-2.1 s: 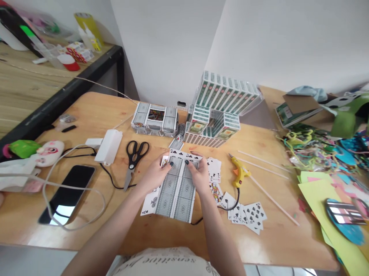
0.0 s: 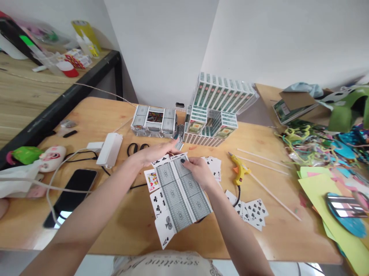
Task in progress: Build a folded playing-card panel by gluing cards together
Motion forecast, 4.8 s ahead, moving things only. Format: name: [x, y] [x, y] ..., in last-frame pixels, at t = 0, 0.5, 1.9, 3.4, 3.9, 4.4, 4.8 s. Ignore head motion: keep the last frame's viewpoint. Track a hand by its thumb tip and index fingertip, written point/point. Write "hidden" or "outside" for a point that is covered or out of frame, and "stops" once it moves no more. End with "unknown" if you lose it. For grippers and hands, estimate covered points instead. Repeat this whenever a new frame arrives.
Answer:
glued playing-card panel: [178, 195] [182, 195] [178, 201] [176, 172] [174, 169] [171, 164] [169, 159]
left hand: [180, 139]/[187, 158] [175, 133]/[188, 161] [173, 167]/[189, 157] [165, 162]/[170, 154] [166, 158]/[167, 152] [163, 156]/[162, 150] [161, 155]/[160, 150]
right hand: [183, 161]/[188, 169] [185, 162]/[188, 168] [182, 163]/[183, 168] [185, 164]/[184, 163] [185, 163]/[183, 160] [179, 169]/[176, 165] [185, 169]/[184, 162]

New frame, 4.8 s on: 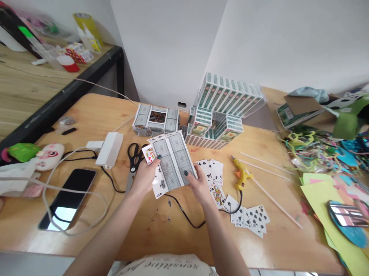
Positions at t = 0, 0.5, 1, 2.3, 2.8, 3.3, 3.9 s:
glued playing-card panel: [171, 162] [178, 172] [184, 174] [163, 171] [164, 176] stops
five of clubs playing card: [205, 170] hidden hidden [205, 165] [196, 161] [198, 156] [196, 157]
left hand: [163, 157]/[162, 152] [154, 157]/[163, 147] [172, 163]/[172, 157] [154, 165]/[152, 158] [162, 157]/[159, 154] [164, 158]/[161, 152] [168, 159]/[161, 151]
right hand: [187, 173]/[187, 165] [195, 170]/[194, 168] [194, 171]/[193, 167] [202, 170]/[210, 161] [202, 159]/[203, 163] [201, 158]/[202, 155] [199, 160]/[200, 159]

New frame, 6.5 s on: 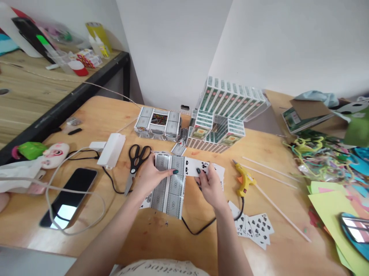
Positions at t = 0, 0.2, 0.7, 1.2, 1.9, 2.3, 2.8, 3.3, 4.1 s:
glued playing-card panel: [168, 185] [167, 184] [166, 183] [165, 185] [162, 178] stops
five of clubs playing card: [197, 168] [196, 169] [195, 169] [196, 169] [191, 177] [192, 179] [190, 178] stops
left hand: [174, 169]/[164, 157] [175, 168]/[162, 156] [176, 168]/[159, 154] [175, 170]/[159, 156] [165, 161]/[161, 155] [166, 160]/[163, 156] [171, 163]/[162, 155] stops
right hand: [198, 172]/[203, 175] [198, 173]/[201, 174] [196, 172]/[199, 175] [197, 173]/[200, 176] [191, 176]/[188, 178] [192, 176]/[188, 180] [190, 177]/[185, 177] [189, 176]/[185, 179] [190, 174]/[189, 181]

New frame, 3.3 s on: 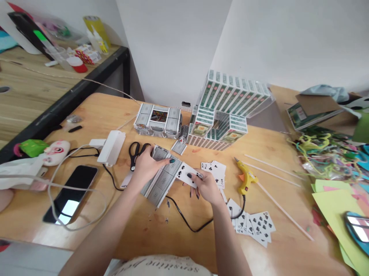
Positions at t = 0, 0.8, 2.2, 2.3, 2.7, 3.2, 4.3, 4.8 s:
left hand: [169, 159]/[159, 151] [171, 160]/[160, 151] [174, 163]/[160, 154] [173, 162]/[159, 153] [175, 163]/[160, 153] [172, 163]/[161, 153] [172, 164]/[164, 156] [173, 164]/[165, 156]
right hand: [189, 174]/[185, 177] [190, 172]/[189, 179] [189, 174]/[192, 185] [188, 174]/[190, 184] [188, 174]/[193, 183] [186, 173]/[184, 176] [188, 175]/[189, 182] [188, 171]/[188, 177]

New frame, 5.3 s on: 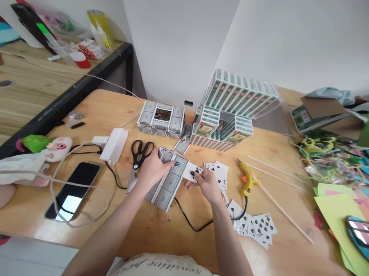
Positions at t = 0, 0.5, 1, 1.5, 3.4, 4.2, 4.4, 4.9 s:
glued playing-card panel: [165, 179] [167, 180] [170, 173] [187, 192] [178, 195] [183, 195] [181, 194] [180, 191]
five of clubs playing card: [193, 172] [192, 172] hidden hidden hidden hidden hidden [208, 175]
left hand: [174, 162]/[165, 154] [175, 163]/[166, 154] [167, 165]/[159, 162] [167, 214]/[170, 227] unknown
right hand: [191, 172]/[193, 174] [188, 171]/[190, 173] [200, 176]/[202, 175] [219, 178]/[223, 171] [217, 190]/[219, 186] [206, 167]/[202, 174] [203, 171]/[197, 166] [211, 168]/[203, 165]

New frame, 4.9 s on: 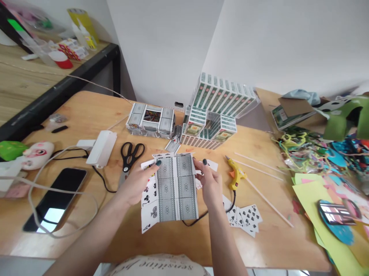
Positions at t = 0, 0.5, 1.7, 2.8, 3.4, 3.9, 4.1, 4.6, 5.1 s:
glued playing-card panel: [170, 189] [168, 192] [163, 183] [161, 185] [150, 160] [144, 156] [145, 156] [142, 163] [149, 151]
five of clubs playing card: [197, 172] [187, 171] [180, 166] [181, 169] [173, 168] [167, 169] [168, 168] [170, 171] [172, 170]
left hand: [164, 165]/[165, 161] [166, 165]/[165, 163] [158, 160]/[158, 158] [159, 161]/[162, 158] [175, 198]/[176, 203] [167, 174]/[169, 178] [168, 174]/[171, 178] [169, 179]/[171, 179] [168, 177]/[169, 191]
right hand: [199, 165]/[192, 163] [192, 168]/[188, 177] [184, 166]/[184, 179] [185, 165]/[183, 172] [176, 170]/[178, 171] [172, 173]/[175, 174] [172, 173]/[174, 173] [172, 176]/[177, 179] [170, 176]/[169, 179]

